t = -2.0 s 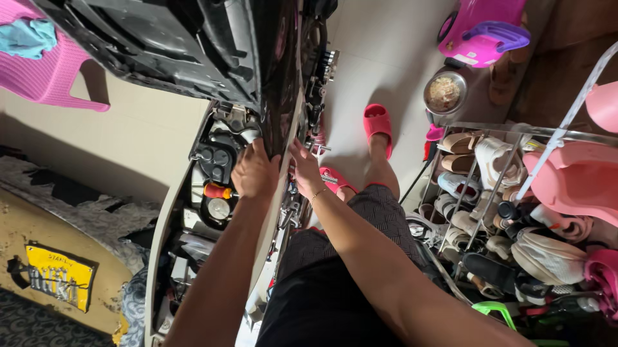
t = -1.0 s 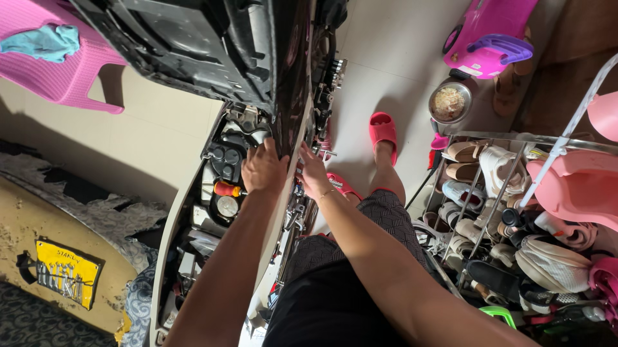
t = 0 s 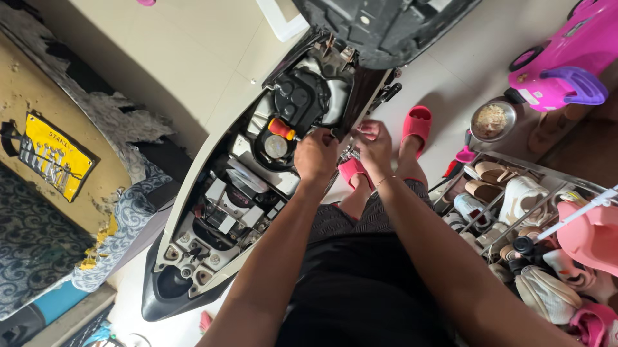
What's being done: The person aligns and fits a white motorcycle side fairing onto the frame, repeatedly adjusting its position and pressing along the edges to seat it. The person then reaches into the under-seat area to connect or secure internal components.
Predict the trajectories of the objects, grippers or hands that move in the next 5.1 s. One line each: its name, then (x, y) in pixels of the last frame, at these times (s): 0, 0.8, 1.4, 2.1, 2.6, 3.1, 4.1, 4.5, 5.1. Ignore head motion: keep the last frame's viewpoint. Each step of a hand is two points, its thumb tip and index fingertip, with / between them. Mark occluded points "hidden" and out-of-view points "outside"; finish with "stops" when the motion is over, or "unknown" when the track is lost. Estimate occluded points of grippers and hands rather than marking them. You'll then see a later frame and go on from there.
white motorcycle side fairing: (314, 183) (301, 203) (299, 199) (300, 190) (305, 182) (327, 171) (331, 160) (337, 155) (338, 153)
left hand: (334, 140)/(329, 134) (336, 143)/(333, 138) (344, 141)/(327, 138) (339, 135)/(324, 133) (341, 132)/(327, 130) (347, 132)/(331, 129) stops
right hand: (353, 128)/(358, 123) (348, 112)/(362, 123) (340, 109)/(352, 122) (352, 120)/(346, 125) (356, 124)/(355, 117) (359, 115)/(353, 110) (355, 103)/(358, 85) (369, 89)/(364, 80) (368, 67)/(367, 68)

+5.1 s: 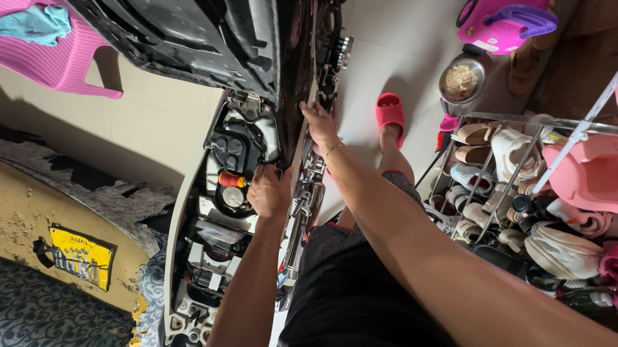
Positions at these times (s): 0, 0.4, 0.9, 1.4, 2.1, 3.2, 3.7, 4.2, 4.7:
white motorcycle side fairing: (291, 188) (294, 186) (296, 184) (298, 184) (300, 183) (277, 252) (289, 253) stops
left hand: (291, 169)/(275, 173) (295, 171)/(279, 176) (297, 169)/(284, 175) (300, 168)/(283, 174) (299, 169)/(283, 176) (272, 232)/(261, 230) (276, 243)/(274, 236) (304, 239)/(298, 234) (317, 253)/(308, 247)
right hand: (302, 103)/(311, 102) (301, 104)/(310, 103) (306, 106)/(309, 110) (307, 106)/(305, 116) (304, 115)/(308, 128) (360, 199)/(361, 195) (342, 197)/(329, 176) (312, 118)/(305, 103) (335, 122)/(333, 116)

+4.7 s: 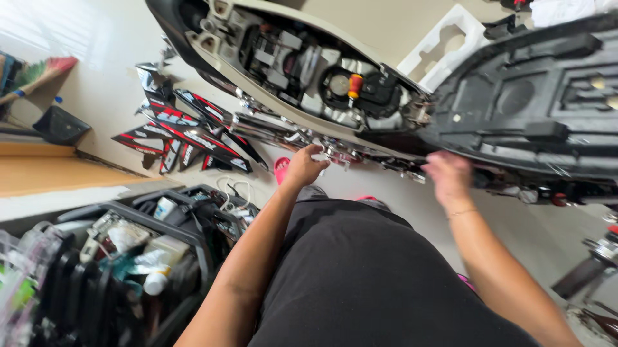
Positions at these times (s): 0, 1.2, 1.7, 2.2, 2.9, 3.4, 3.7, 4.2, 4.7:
left hand: (327, 162)/(321, 149) (292, 144)/(290, 137) (353, 107)/(341, 100) (360, 111)/(348, 109) (245, 118)/(242, 122) (224, 147)/(222, 147) (227, 149)/(226, 149) (257, 153)/(259, 160) (243, 157)/(241, 164)
right hand: (434, 157)/(435, 152) (390, 172)/(389, 168) (442, 196)/(437, 194) (432, 214)/(428, 211) (315, 113)/(318, 111) (233, 131)/(237, 132) (231, 138)/(233, 138) (283, 136)/(287, 138) (272, 141)/(276, 141)

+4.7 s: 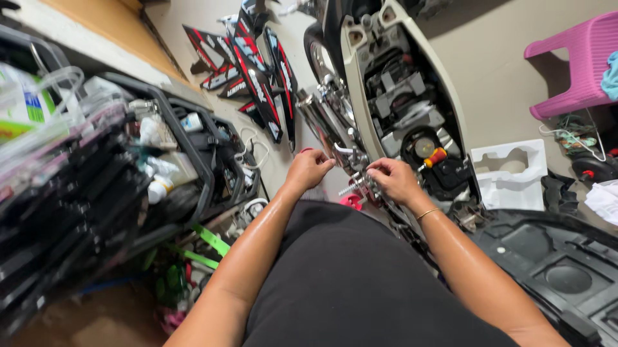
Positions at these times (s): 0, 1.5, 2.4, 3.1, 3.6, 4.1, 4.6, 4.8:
left hand: (335, 162)/(325, 163) (336, 78)/(327, 82) (365, 119)/(358, 118) (421, 207)/(418, 194) (291, 109)/(285, 104) (190, 65)/(177, 46) (49, 11)/outside outside
right hand: (370, 173)/(370, 173) (391, 57)/(412, 34) (382, 137)/(396, 119) (419, 216)/(440, 196) (319, 101)/(319, 75) (221, 71)/(218, 49) (98, 21)/outside outside

